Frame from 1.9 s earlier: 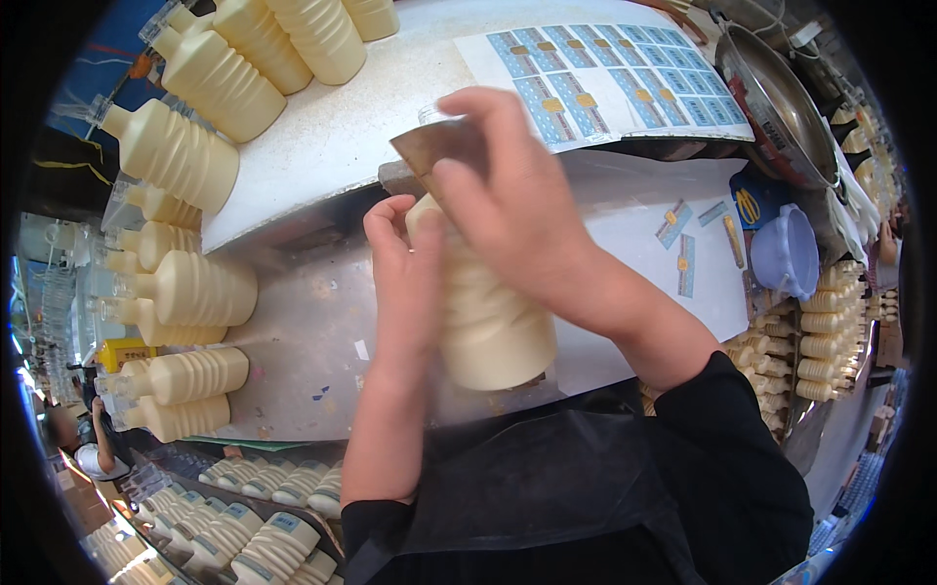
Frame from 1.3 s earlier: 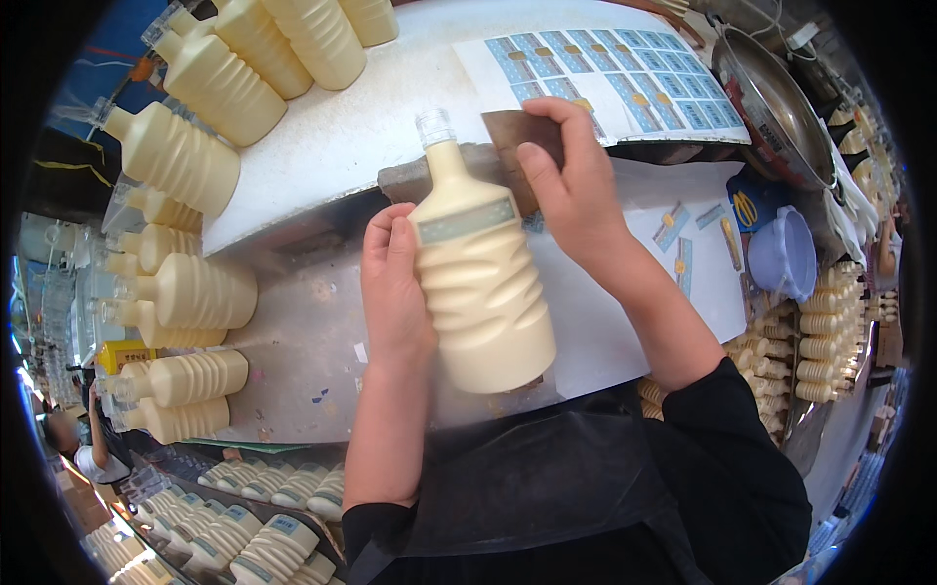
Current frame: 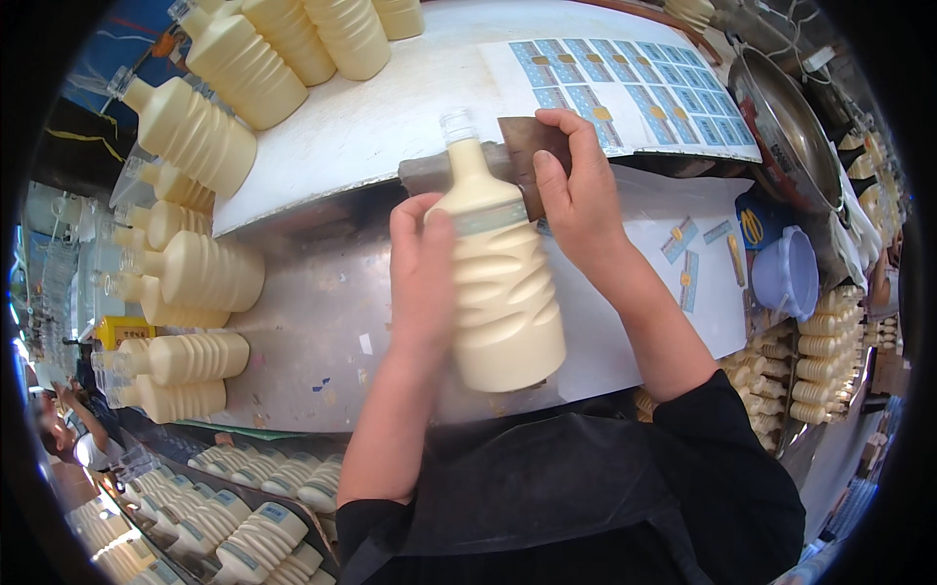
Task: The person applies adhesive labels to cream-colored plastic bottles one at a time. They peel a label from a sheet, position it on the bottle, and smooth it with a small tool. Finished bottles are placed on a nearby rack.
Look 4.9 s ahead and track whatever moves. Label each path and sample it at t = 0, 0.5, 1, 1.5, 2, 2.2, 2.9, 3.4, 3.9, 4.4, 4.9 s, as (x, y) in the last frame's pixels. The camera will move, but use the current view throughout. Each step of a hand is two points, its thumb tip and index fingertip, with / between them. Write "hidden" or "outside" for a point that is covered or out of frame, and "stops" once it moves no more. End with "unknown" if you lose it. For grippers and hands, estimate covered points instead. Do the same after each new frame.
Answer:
cream ribbed bottle: (498, 275) (491, 277) (493, 304) (490, 273) (483, 253) (484, 250) (478, 275) (485, 271) stops
flat brown scraper: (530, 155) (533, 148) (410, 148) (533, 154) (440, 246) (533, 229) (695, 209) (648, 302) (613, 348) (571, 393) (564, 393)
blue barcode label: hidden hidden hidden hidden hidden hidden (699, 128) (610, 230) (502, 339) stops
left hand: (440, 211)/(443, 200) (410, 217)/(425, 202) (413, 215)/(438, 204) (422, 212)/(437, 203) (408, 220)/(424, 204) (407, 245)/(426, 214) (462, 319)/(415, 266) (477, 339)/(427, 287) (487, 327)/(438, 286) (483, 342)/(434, 294) (497, 338)/(435, 293)
right hand: (541, 156)/(544, 114) (545, 152)/(547, 109) (416, 154)/(426, 141) (542, 159)/(547, 118) (457, 301)/(447, 281) (419, 304)/(400, 282) (703, 161)/(700, 137) (630, 244)/(620, 231) (553, 359)/(533, 356) (537, 343)/(552, 290) (519, 347)/(539, 286)

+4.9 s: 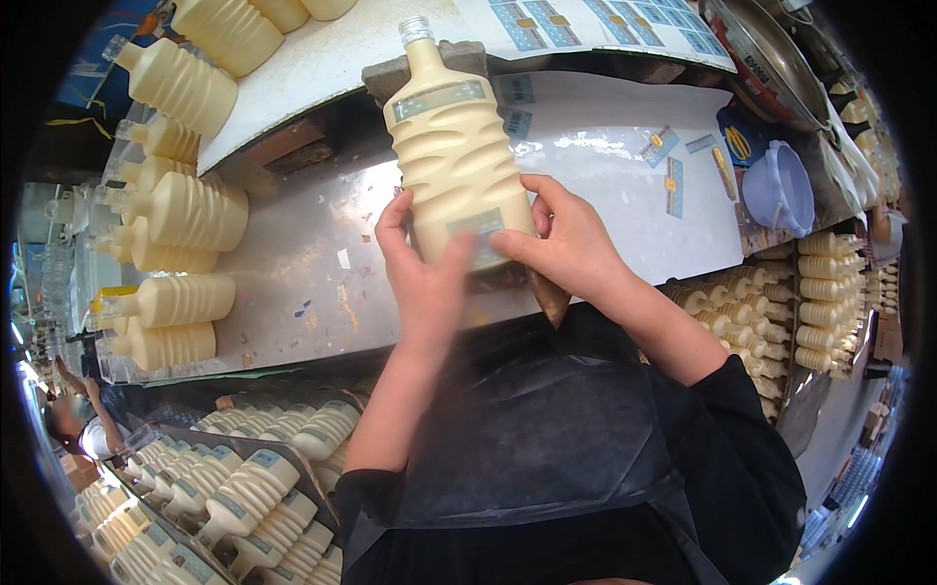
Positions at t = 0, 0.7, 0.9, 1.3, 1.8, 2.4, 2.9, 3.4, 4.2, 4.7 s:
flat brown scraper: (549, 292) (554, 288) (549, 293) (551, 293) (551, 292) (555, 284) (553, 284) (548, 290) (551, 285) (482, 230)
left hand: (470, 229)/(407, 194) (452, 231)/(405, 193) (462, 229)/(409, 192) (465, 228)/(409, 192) (466, 225)/(410, 191) (445, 240)/(407, 193) (463, 240)/(408, 193) (478, 242)/(410, 195) (473, 239)/(411, 194) (455, 239)/(403, 200)
right hand: (494, 239)/(515, 186) (496, 239)/(514, 192) (493, 241)/(512, 188) (496, 240)/(513, 185) (496, 238)/(512, 184) (505, 220)/(505, 185) (501, 228)/(510, 188) (496, 230)/(511, 184) (504, 218)/(517, 185) (514, 228)/(498, 209)

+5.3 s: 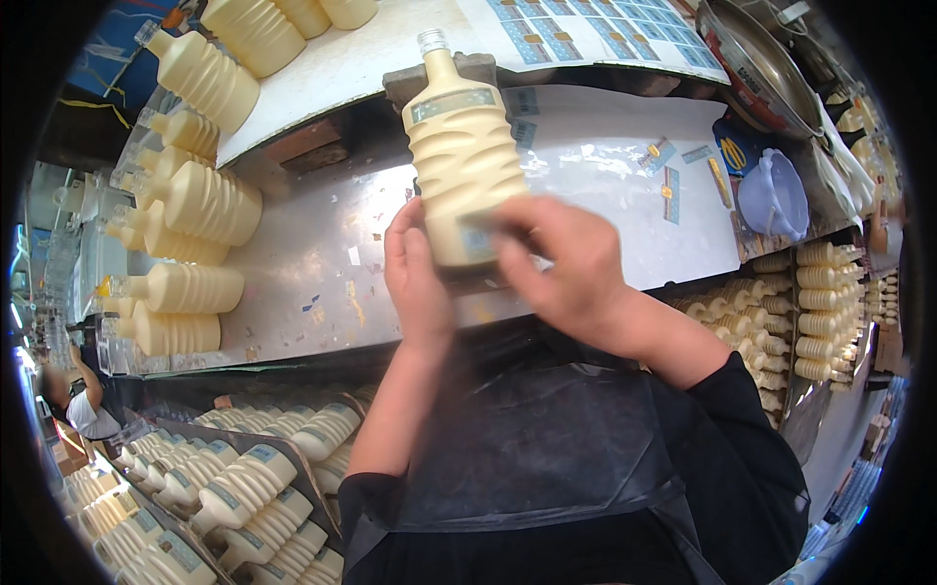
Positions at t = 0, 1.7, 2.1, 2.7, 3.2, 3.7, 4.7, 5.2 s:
cream ribbed bottle: (467, 165) (465, 164) (465, 163) (467, 164) (474, 160) (469, 164) (431, 182) (425, 192)
flat brown scraper: (501, 230) (495, 236) (535, 222) (541, 197) (491, 228) (564, 190) (409, 193) (398, 248)
blue barcode label: (482, 237) hidden (488, 230) (491, 232) (495, 220) (492, 235) hidden hidden
left hand: (413, 227)/(418, 198) (418, 221)/(418, 201) (466, 216)/(413, 190) (452, 214)/(417, 190) (430, 209)/(422, 191) (436, 165)/(385, 126) (368, 120)/(388, 113) (349, 150)/(362, 145)
right hand: (506, 238)/(502, 219) (501, 241)/(503, 222) (536, 214)/(549, 191) (548, 197)/(550, 173) (494, 291)/(466, 269) (560, 175)/(568, 149) (455, 243)/(432, 216) (444, 251)/(410, 230)

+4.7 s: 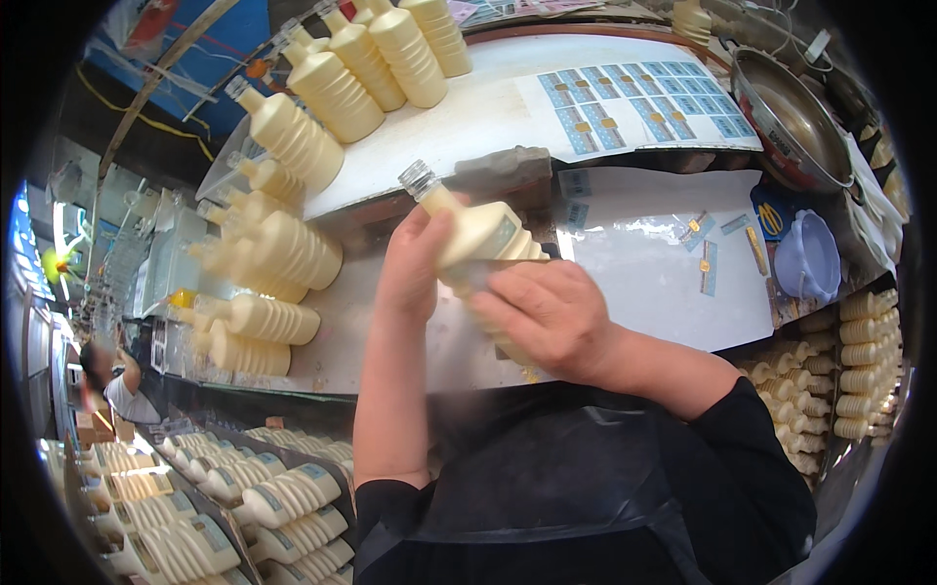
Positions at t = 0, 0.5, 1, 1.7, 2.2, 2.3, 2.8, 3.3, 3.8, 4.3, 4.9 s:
cream ribbed bottle: (495, 260) (489, 269) (503, 351) hidden hidden hidden hidden hidden hidden hidden hidden
flat brown scraper: (476, 273) (464, 317) (520, 233) (431, 179) (419, 199) (419, 205) (432, 218) (470, 196) (580, 247) (570, 289) (599, 295)
cream ribbed bottle: (293, 252) (293, 252) (293, 252) (293, 252) (293, 252) (293, 252) (293, 252) (293, 252) (298, 249) (308, 269) (527, 240)
left hand: (444, 204)/(460, 197) (429, 230)/(439, 225) (489, 328)/(465, 302) unknown
right hand: (510, 316)/(493, 295) (500, 322)/(474, 304) (522, 202)/(505, 188) (443, 174)/(413, 144) (423, 194)/(401, 172) (422, 199)/(403, 177) (436, 215)/(416, 195) (482, 182)/(460, 165) (590, 235)/(560, 218) (554, 261)/(541, 269) (556, 258)/(557, 231)

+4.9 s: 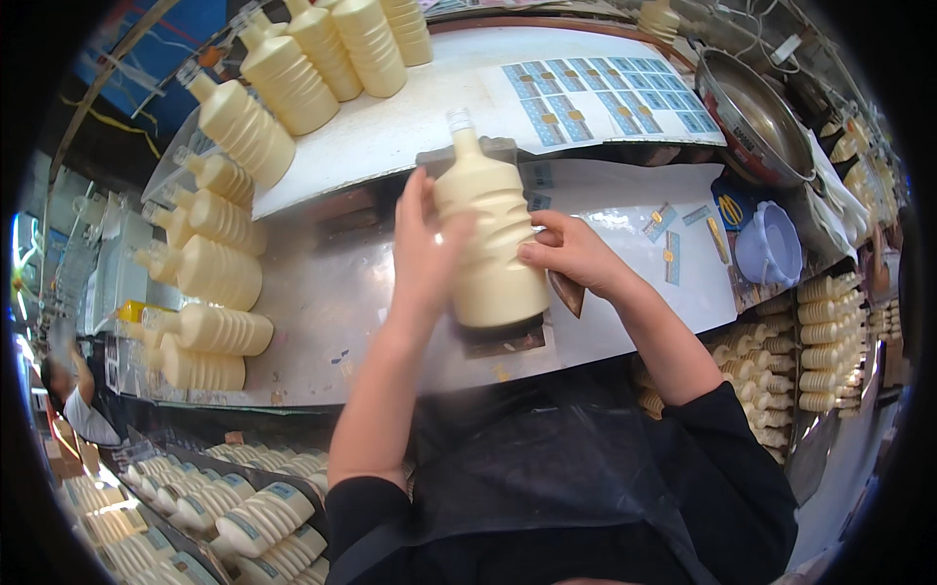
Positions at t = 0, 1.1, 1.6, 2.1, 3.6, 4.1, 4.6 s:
flat brown scraper: (567, 288) (664, 330) (686, 305) (682, 351) (632, 344) (585, 287) (551, 240)
cream ribbed bottle: (489, 234) (465, 243) (470, 241) (466, 240) (486, 235) stops
narrow blue label strip: (695, 215) (695, 215) (695, 215) (696, 267) (595, 276) (508, 221) (469, 191)
left hand: (468, 208)/(422, 172) (461, 263)/(429, 227) (463, 262)/(427, 232) (454, 262)/(425, 232) (568, 285)/(576, 259) (472, 222)/(474, 209) (432, 190)/(431, 186)
right hand: (522, 252)/(520, 224) (672, 286)/(670, 270) (699, 263)/(702, 242) (693, 319)/(686, 282) (618, 287)/(610, 243) (532, 223)/(534, 230) (504, 183)/(511, 191)

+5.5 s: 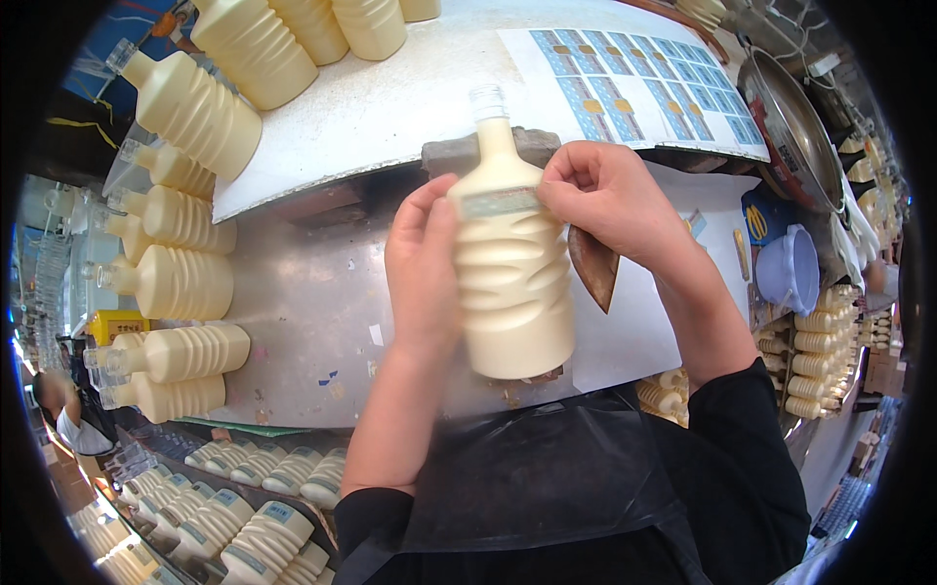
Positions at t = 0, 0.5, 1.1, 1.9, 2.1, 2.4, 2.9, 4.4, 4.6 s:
left hand: (441, 200)/(454, 183) (433, 202)/(458, 177) (471, 200)/(458, 179) (455, 199)/(447, 182) (452, 201)/(443, 182) (449, 201)/(441, 182) (446, 203)/(437, 180) (523, 244)/(459, 199) (480, 228)/(442, 193)
right hand: (545, 192)/(546, 199) (553, 193)/(557, 198) (549, 194)/(553, 198) (548, 190)/(552, 199) (554, 183)/(551, 183) (535, 190)/(539, 183) (541, 185)/(537, 181) (576, 218)/(545, 202) (574, 199)/(550, 188)

